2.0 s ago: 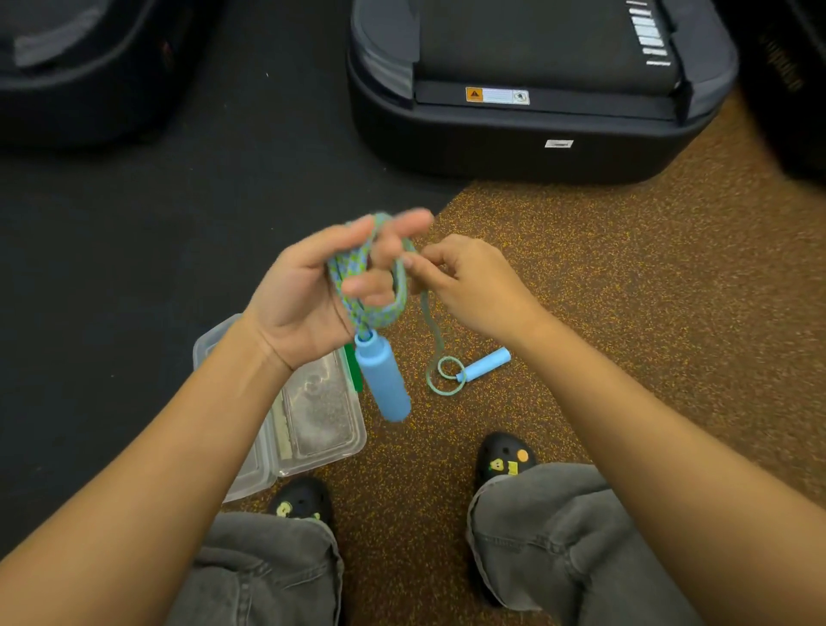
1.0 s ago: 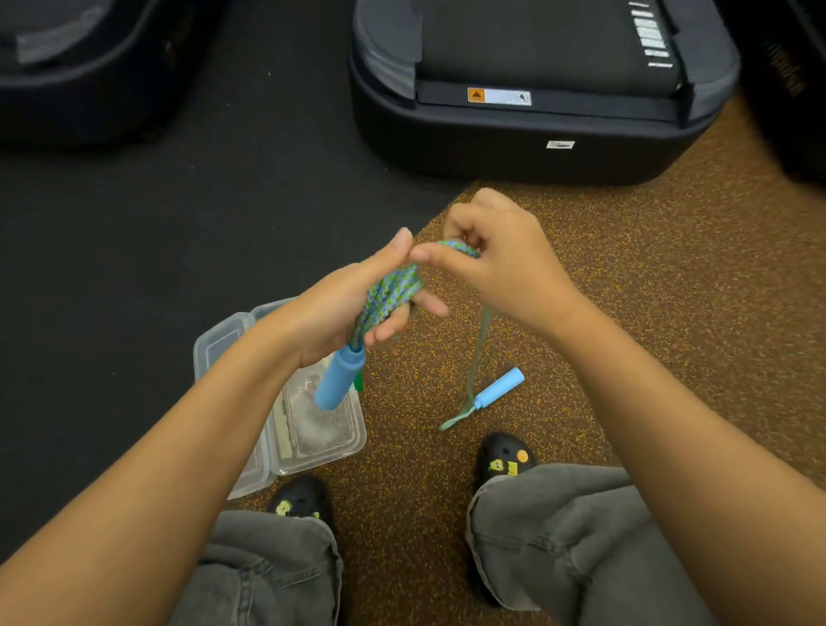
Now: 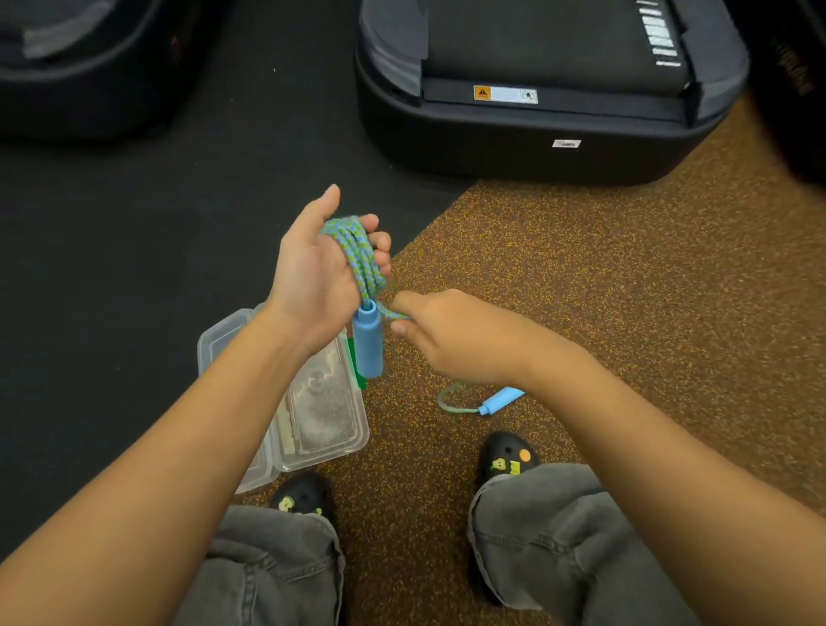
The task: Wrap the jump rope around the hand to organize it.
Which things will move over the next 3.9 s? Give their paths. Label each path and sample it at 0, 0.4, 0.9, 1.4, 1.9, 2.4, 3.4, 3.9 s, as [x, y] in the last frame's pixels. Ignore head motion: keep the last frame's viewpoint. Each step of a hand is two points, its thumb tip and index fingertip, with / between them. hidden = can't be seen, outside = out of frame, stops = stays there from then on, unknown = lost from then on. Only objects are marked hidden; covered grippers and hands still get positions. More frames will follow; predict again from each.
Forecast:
green and blue jump rope with blue handles: [360, 262] [394, 294] [401, 286] [361, 259] [386, 284] [396, 286] [375, 264] [403, 269]
left hand: [340, 188]/[377, 225] [406, 215]/[427, 309] [399, 205]/[384, 271] [356, 198]/[392, 206] [423, 237]/[433, 269] [445, 265]/[446, 322] [446, 246]/[405, 308] [468, 262]/[446, 305]
right hand: [389, 323]/[406, 331] [399, 269]/[422, 267] [417, 236]/[433, 271] [397, 320]/[396, 321] [407, 299]/[409, 298] [412, 249]/[426, 259] [402, 284]/[407, 295] [400, 248]/[435, 251]

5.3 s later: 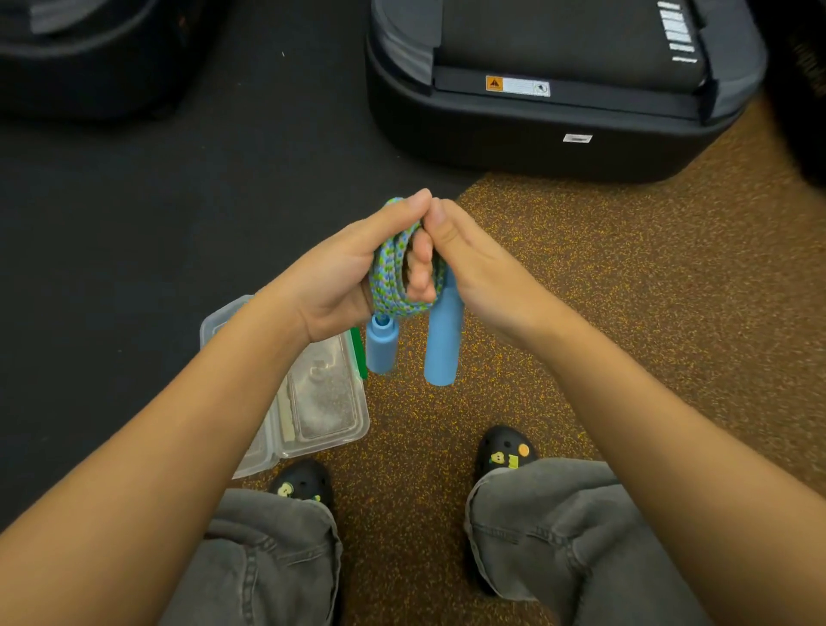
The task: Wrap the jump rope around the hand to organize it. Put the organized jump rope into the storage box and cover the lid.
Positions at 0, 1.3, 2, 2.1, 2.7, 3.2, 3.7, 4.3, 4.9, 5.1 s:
green and blue jump rope with blue handles: [403, 274] [456, 224] [426, 256] [426, 258] [417, 313] [263, 401] hidden [194, 604] [241, 390] [259, 386]
left hand: [432, 197]/[429, 265] [437, 256]/[427, 284] [390, 189]/[455, 226] [425, 205]/[456, 229] [424, 243]/[421, 253] [316, 291]/[314, 275] [184, 329]/[206, 342] [238, 359]/[265, 375] [279, 355]/[290, 366] [288, 364]/[295, 379]
right hand: [419, 207]/[414, 254] [470, 170]/[461, 176] [445, 200]/[439, 211] [447, 202]/[439, 209] [421, 226]/[414, 235] [311, 247]/[321, 238] [187, 269]/[199, 259] [252, 306]/[266, 299] [290, 337]/[305, 337] [295, 352]/[309, 352]

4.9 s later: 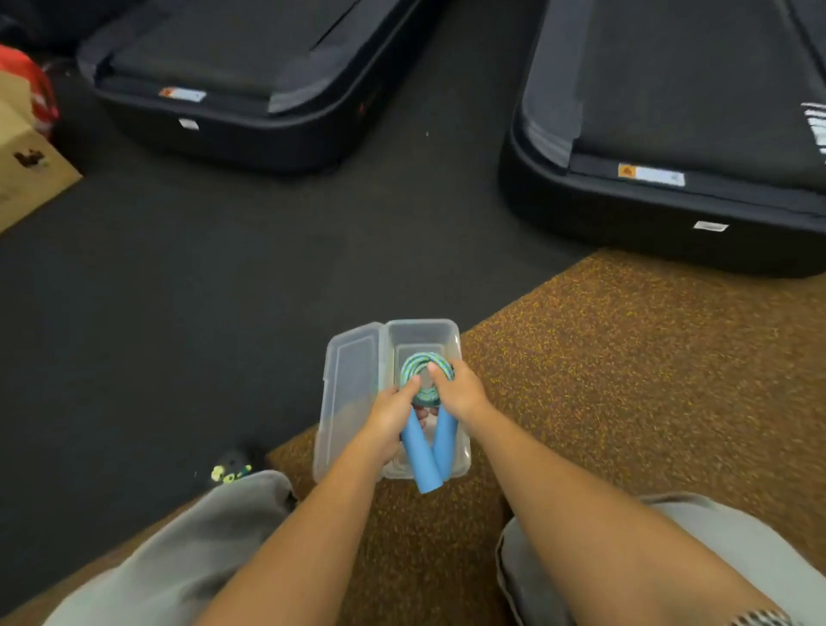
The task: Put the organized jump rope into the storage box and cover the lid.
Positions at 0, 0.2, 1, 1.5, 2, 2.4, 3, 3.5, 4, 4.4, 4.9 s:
green and blue jump rope with blue handles: [427, 396] [417, 405] [408, 393] [410, 395] [410, 388] stops
clear plastic box lid: [350, 398] [350, 398] [350, 398] [350, 398] [350, 398] [356, 411] [381, 402] [422, 398] stops
left hand: [420, 379]/[427, 391] [413, 392]/[417, 406] [412, 408]/[404, 406] [412, 417]/[409, 410] [333, 389]/[340, 380] [323, 400]/[328, 395] [338, 396]/[328, 390] [379, 404]/[389, 393] [381, 405]/[379, 386] [379, 406]/[374, 393] [392, 402]/[370, 382]
right hand: [429, 366]/[436, 369] [420, 382]/[428, 385] [412, 383]/[417, 379] [427, 377]/[434, 367] [359, 401]/[386, 386] [374, 413]/[388, 391] [418, 407]/[418, 380] [461, 402]/[467, 374] [462, 407]/[464, 386] [456, 405]/[460, 396] [449, 373]/[467, 348]

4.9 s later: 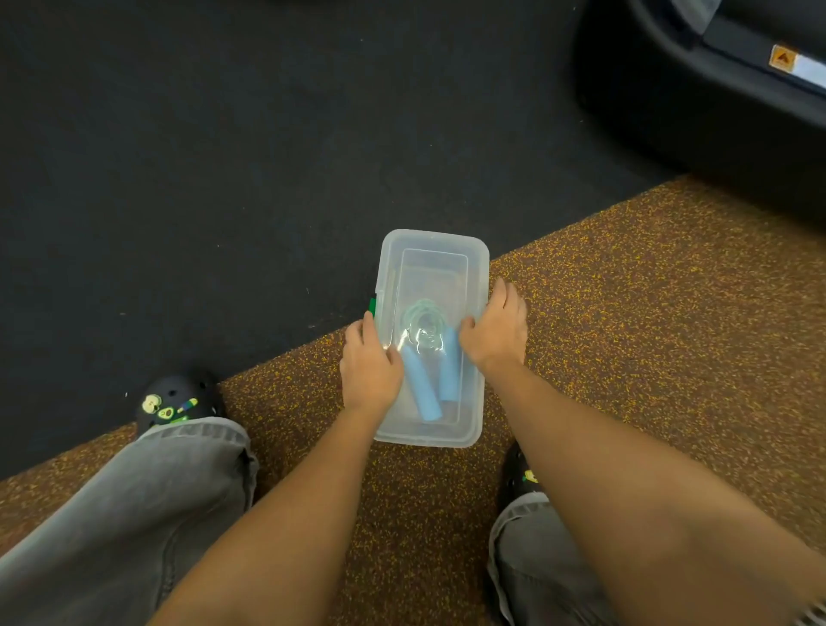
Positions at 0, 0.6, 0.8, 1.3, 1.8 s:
left hand: [391, 342]/[364, 310] [460, 425]/[421, 334] [456, 418]/[421, 334] [382, 330]/[350, 316] [368, 322]/[376, 329]
right hand: [472, 314]/[500, 284] [443, 288]/[468, 255] [443, 290]/[468, 257] [478, 302]/[499, 324] [500, 314]/[485, 334]

